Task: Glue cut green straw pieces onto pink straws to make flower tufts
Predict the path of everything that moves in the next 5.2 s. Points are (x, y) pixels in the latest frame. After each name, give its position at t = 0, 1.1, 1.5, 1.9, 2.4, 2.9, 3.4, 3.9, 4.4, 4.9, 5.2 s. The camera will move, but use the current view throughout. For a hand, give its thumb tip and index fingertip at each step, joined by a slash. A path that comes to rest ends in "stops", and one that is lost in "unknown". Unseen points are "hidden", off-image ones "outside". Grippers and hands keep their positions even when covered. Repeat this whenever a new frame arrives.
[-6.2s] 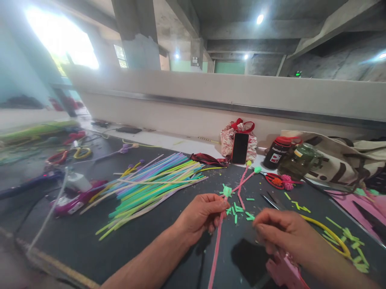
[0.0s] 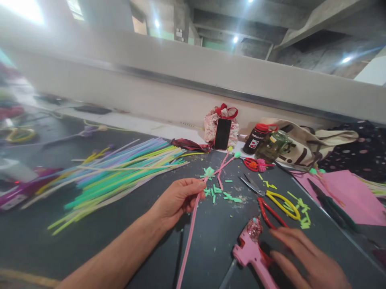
pink straw with green tuft: (193, 221) (204, 214) (195, 212) (195, 210) (195, 208) (193, 208) (181, 223) (171, 237) (169, 243) stops
short green straw piece: hidden (213, 189) (209, 188) (209, 188) (209, 187) (217, 182) (215, 189) stops
left hand: (207, 184)/(203, 193) (212, 187)/(206, 191) (206, 183)/(201, 186) (207, 183)/(201, 186) (205, 184)/(200, 186) (207, 186)/(207, 183) (208, 191)/(207, 191) (211, 190)/(211, 193) (212, 196)/(211, 195) stops
right hand: (278, 260)/(271, 237) (217, 190)/(217, 197) (211, 189)/(212, 195) (210, 188)/(210, 194) (212, 186)/(214, 192) (223, 182)/(224, 187) (222, 187)/(225, 195) (223, 190)/(222, 198) (219, 195)/(218, 200) (221, 192)/(219, 197) (222, 193)/(219, 197)

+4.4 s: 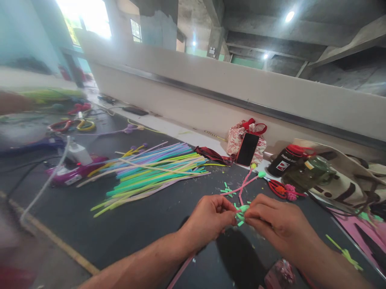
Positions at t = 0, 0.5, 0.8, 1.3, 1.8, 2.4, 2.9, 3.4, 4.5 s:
pink straw with green tuft: (191, 258) (189, 260) (189, 260) (189, 262) (190, 259) (190, 260) (191, 259) (190, 260) (202, 248)
right hand: (248, 219)/(245, 225) (251, 216)/(246, 222) (251, 218)/(246, 222) (252, 217)/(247, 221) (252, 218)/(249, 225) (253, 218)/(248, 222) (254, 217)/(249, 220) (252, 217)/(247, 218) (247, 227)/(236, 196)

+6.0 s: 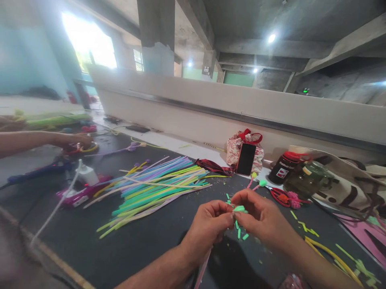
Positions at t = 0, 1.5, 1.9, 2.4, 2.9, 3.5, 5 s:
pink straw with green tuft: (207, 255) (205, 262) (203, 262) (203, 263) (205, 262) (207, 252) (215, 244)
left hand: (237, 217)/(234, 217) (238, 225)/(235, 223) (235, 222)/(235, 222) (236, 226)/(233, 222) (237, 225)/(235, 220) (235, 216)/(231, 219) (238, 227)/(234, 230)
right hand: (238, 216)/(233, 209) (239, 216)/(235, 217) (238, 215)/(234, 216) (239, 217)/(234, 218) (240, 215)/(235, 217) (249, 193)/(238, 195) (245, 231)/(234, 201)

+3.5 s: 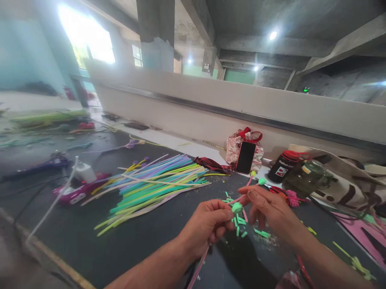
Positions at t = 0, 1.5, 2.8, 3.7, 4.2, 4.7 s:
pink straw with green tuft: (206, 250) (214, 242) (209, 254) (207, 260) (208, 252) (222, 243)
pink hot glue gun: (291, 282) (291, 282) (291, 282) (291, 282) (291, 282) (301, 263)
left hand: (234, 214)/(230, 217) (237, 225)/(233, 228) (240, 219)/(231, 224) (240, 219)/(235, 228) (236, 209)/(234, 214) (234, 209)/(230, 219)
right hand: (248, 191)/(238, 193) (245, 229)/(233, 200) (246, 222)/(241, 218) (246, 224)/(238, 199) unknown

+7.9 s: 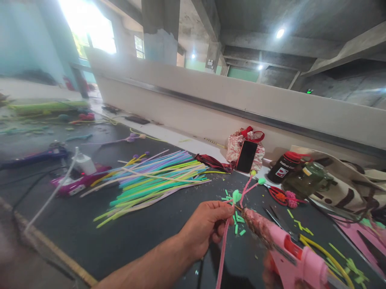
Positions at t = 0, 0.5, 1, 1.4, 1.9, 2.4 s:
pink straw with green tuft: (224, 238) (213, 242) (211, 243) (210, 234) (203, 238) (206, 234)
left hand: (234, 209)/(232, 221) (224, 197)/(221, 205) (227, 200)/(225, 204) (223, 194)/(221, 201) (225, 195)/(222, 205) (226, 195)/(222, 201)

